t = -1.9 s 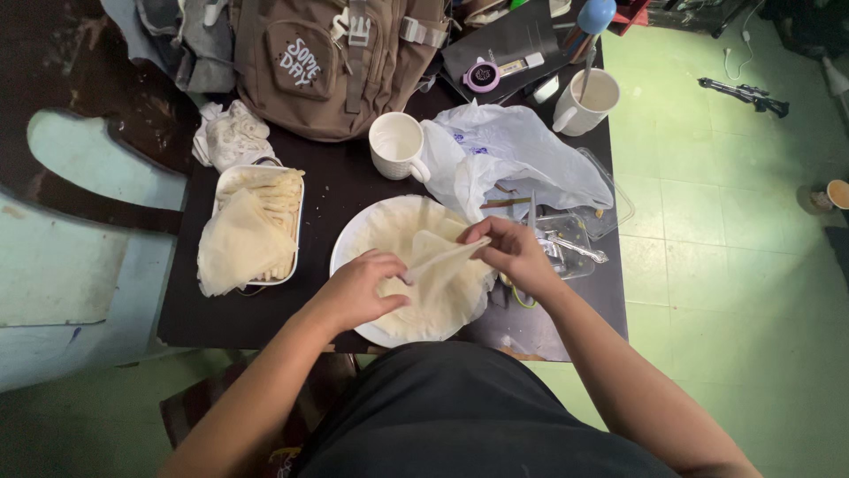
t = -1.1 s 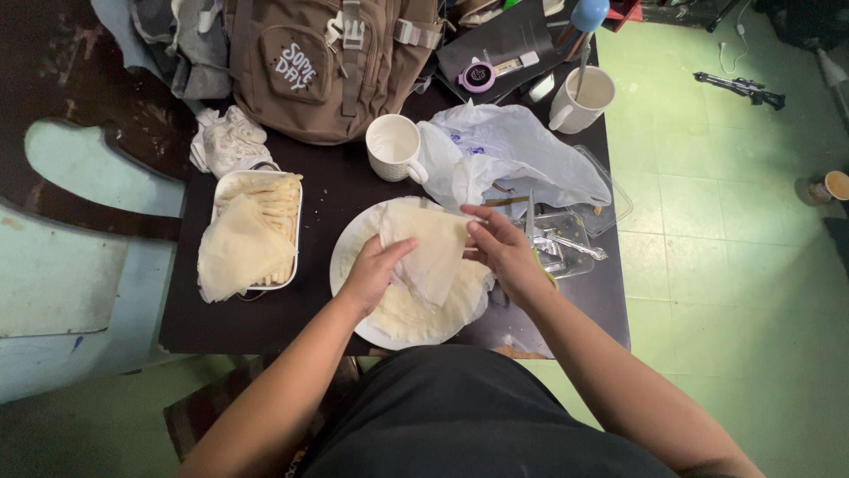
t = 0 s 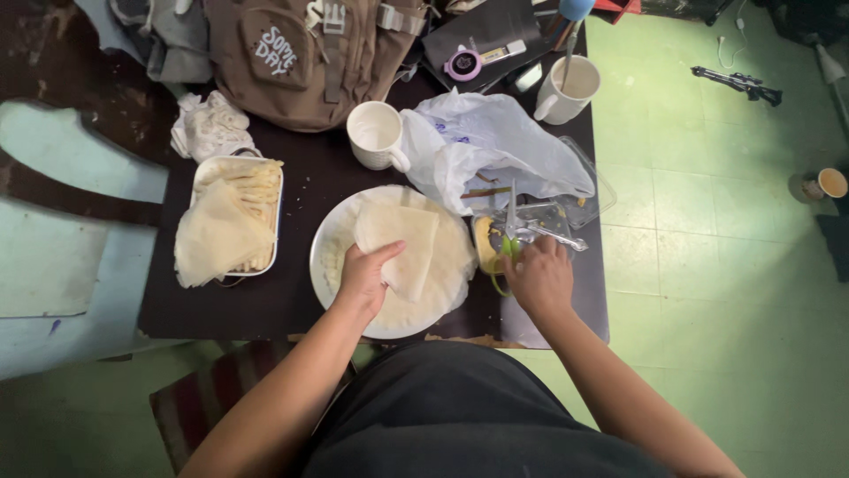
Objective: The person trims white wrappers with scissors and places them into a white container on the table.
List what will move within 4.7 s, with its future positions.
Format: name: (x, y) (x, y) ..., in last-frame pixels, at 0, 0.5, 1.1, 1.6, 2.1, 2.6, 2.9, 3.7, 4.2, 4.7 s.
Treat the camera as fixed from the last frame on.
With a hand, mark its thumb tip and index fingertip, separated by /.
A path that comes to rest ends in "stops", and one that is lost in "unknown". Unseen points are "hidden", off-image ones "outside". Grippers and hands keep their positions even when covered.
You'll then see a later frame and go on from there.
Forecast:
green-handled scissors: (509, 239) (529, 243) (588, 264) (595, 277) (583, 271) (581, 271) (608, 275) (597, 296) (567, 292) (590, 329)
thin white wrapper: (399, 247) (420, 247) (400, 225) (400, 216) (409, 216) (412, 213) (435, 218) (440, 251) (440, 262) (360, 220)
left hand: (400, 244)/(397, 228) (422, 247)/(421, 232) (406, 230)/(405, 218) (411, 222)/(410, 202) (437, 225)/(423, 202) (438, 229)/(425, 202) (457, 237)/(446, 206) (458, 263)/(455, 246) (452, 275)/(445, 266) (350, 219)/(345, 209)
right hand: (502, 260)/(523, 264) (518, 269)/(532, 272) (571, 299)/(536, 280) (593, 287)/(515, 285) (584, 284)/(520, 305) (578, 285)/(526, 307) (597, 281)/(521, 308) (581, 287)/(516, 317) (554, 286)/(519, 310) (584, 324)/(516, 336)

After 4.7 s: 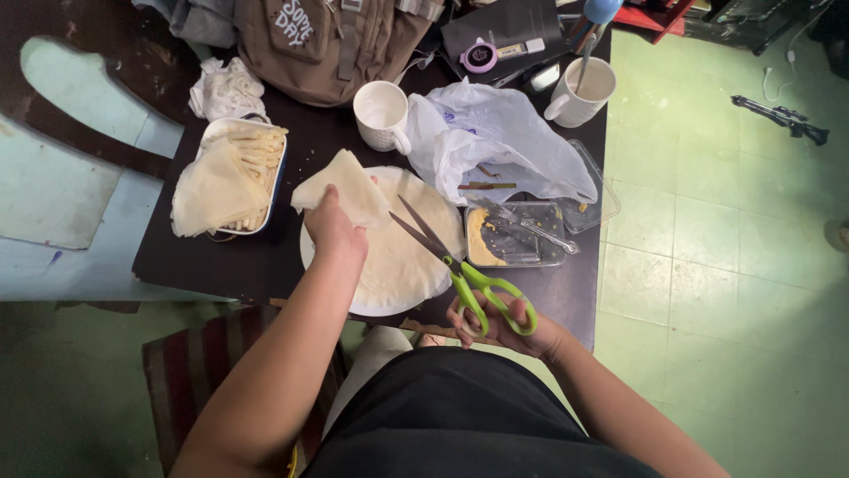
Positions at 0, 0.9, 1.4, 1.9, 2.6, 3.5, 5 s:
green-handled scissors: (458, 267) (464, 245) (468, 242) (466, 243) (457, 255) (441, 233) (385, 188)
thin white wrapper: (342, 189) (376, 174) (375, 163) (373, 170) (373, 173) (359, 156) (340, 151)
left hand: (331, 185)/(330, 177) (401, 180)/(372, 156) (403, 170)/(367, 146) (403, 178)/(351, 149) (400, 185)/(380, 159) (383, 166)/(366, 139) (363, 157)/(353, 135)
right hand: (527, 307)/(469, 317) (517, 292)/(473, 304) (530, 289)/(472, 303) (531, 291)/(474, 308) (483, 309)/(459, 306) (499, 277)/(446, 295) (414, 236)/(386, 247)

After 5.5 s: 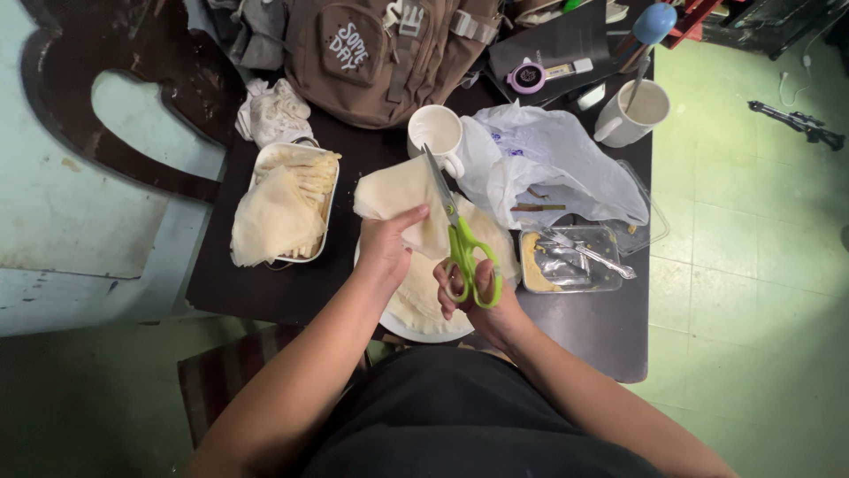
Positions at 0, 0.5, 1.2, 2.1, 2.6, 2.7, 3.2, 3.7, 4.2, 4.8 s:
green-handled scissors: (456, 224) (445, 246) (424, 217) hidden hidden hidden (491, 191) (444, 201) (399, 228) (503, 246)
thin white wrapper: (402, 199) (338, 160) (353, 156) (363, 141) (382, 141) (389, 145) (416, 173) (412, 193) (288, 227) (273, 223)
left hand: (426, 211)/(414, 185) (348, 166)/(356, 148) (369, 161)/(360, 138) (378, 153)/(373, 118) (396, 162)/(390, 132) (400, 166)/(400, 131) (425, 185)/(427, 163) (425, 209)/(427, 184) (285, 226)/(290, 216) (343, 230)/(340, 214)
right hand: (494, 259)/(459, 285) (521, 310)/(468, 318) (501, 292)/(456, 307) (490, 289)/(442, 291) (495, 285)/(434, 279) (496, 283)/(434, 275) (498, 266)/(452, 275) (482, 243)/(454, 270) (466, 259)/(452, 284) (513, 274)/(510, 270)

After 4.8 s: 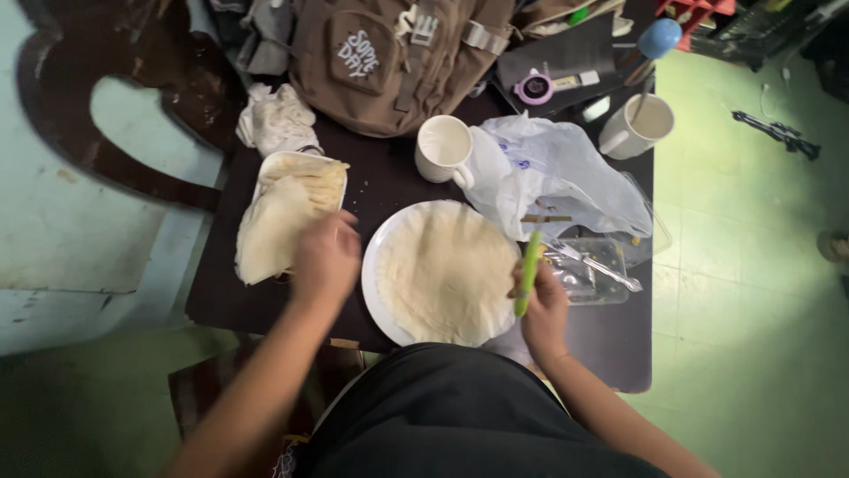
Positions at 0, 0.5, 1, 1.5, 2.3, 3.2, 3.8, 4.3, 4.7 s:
green-handled scissors: (532, 259) (590, 274) (633, 274) (680, 354) stops
thin white wrapper: (444, 274) (444, 274) (502, 278) (533, 295) (583, 330) (682, 367) (607, 319) (613, 321) (597, 317)
left hand: (350, 235)/(348, 220) (395, 273)/(393, 266) (411, 274)/(397, 262) (430, 258)/(423, 249) (436, 265)/(449, 260) (508, 286)/(507, 255) (463, 244)/(470, 221) (460, 244)/(468, 224) (467, 254)/(470, 234)
right hand: (520, 281)/(517, 277) (555, 302)/(573, 319) (561, 291)/(578, 301) (503, 314)/(504, 308) (529, 244)/(514, 236) (491, 233)/(490, 233) (520, 236)/(515, 239) (521, 242)/(519, 246) (506, 256)/(493, 252)

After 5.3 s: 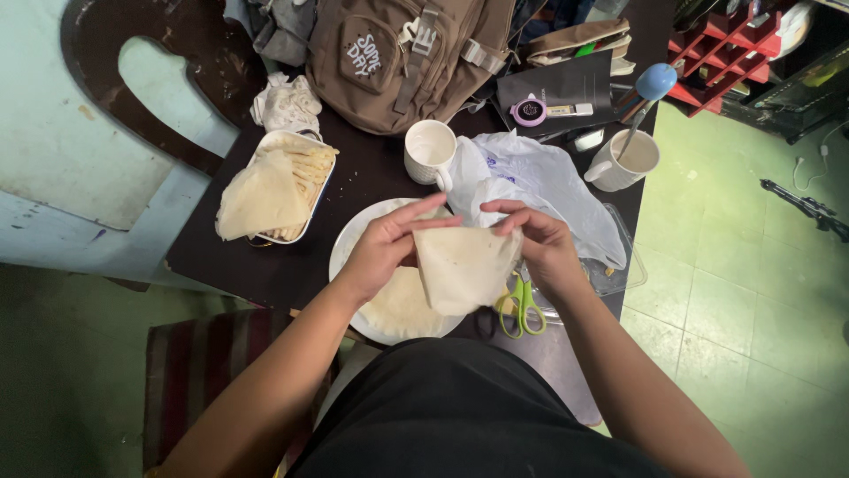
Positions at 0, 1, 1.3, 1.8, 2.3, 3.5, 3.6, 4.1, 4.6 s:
green-handled scissors: (521, 292) (521, 292) (521, 292) (521, 292) (521, 292) (540, 278) (542, 279) (576, 268) (535, 262)
thin white wrapper: (464, 266) (448, 258) (450, 237) (439, 254) (432, 248) (442, 260) (445, 261) (412, 229) (385, 210)
left hand: (424, 236)/(442, 204) (425, 241)/(432, 239) (447, 273)/(458, 261) (436, 260)/(441, 249) (434, 255)/(441, 247) (451, 264)/(452, 254) (456, 268)/(456, 256) (428, 238)/(424, 225) (403, 216)/(398, 203)
right hand: (502, 238)/(500, 233) (514, 227)/(516, 219) (465, 237)/(451, 249) (466, 243)/(449, 240) (461, 244)/(450, 234) (511, 310)/(536, 315) (513, 310)/(536, 313) (556, 304)/(569, 307) (563, 304)/(512, 316)

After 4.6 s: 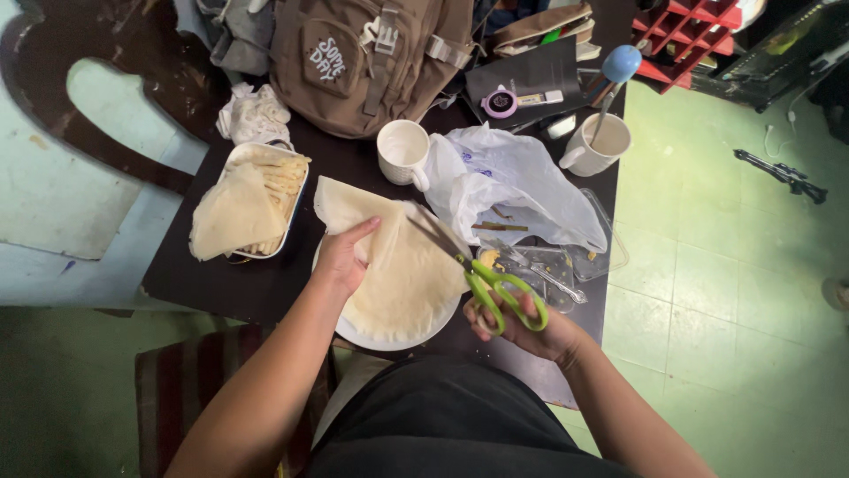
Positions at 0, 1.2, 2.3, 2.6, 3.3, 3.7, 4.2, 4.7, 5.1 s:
green-handled scissors: (472, 267) (443, 250) (421, 239) (413, 237) (413, 240) (423, 246) (434, 283) (434, 261) (418, 242)
thin white wrapper: (358, 216) (372, 220) (370, 207) (388, 220) (397, 231) (405, 243) (330, 188) (353, 193) (364, 197)
left hand: (376, 221)/(372, 208) (396, 236)/(392, 214) (394, 236)/(397, 207) (409, 248)/(408, 224) (414, 256)/(416, 240) (417, 266)/(404, 250) (340, 184)/(324, 180) (379, 197)/(356, 183) (390, 201)/(366, 193)
right hand: (535, 300)/(489, 315) (500, 301)/(454, 311) (519, 273)/(473, 321) (506, 272)/(456, 310) (494, 270)/(454, 306) (485, 260)/(462, 298) (502, 314)/(458, 325) (493, 305)/(436, 314) (470, 300)/(430, 308)

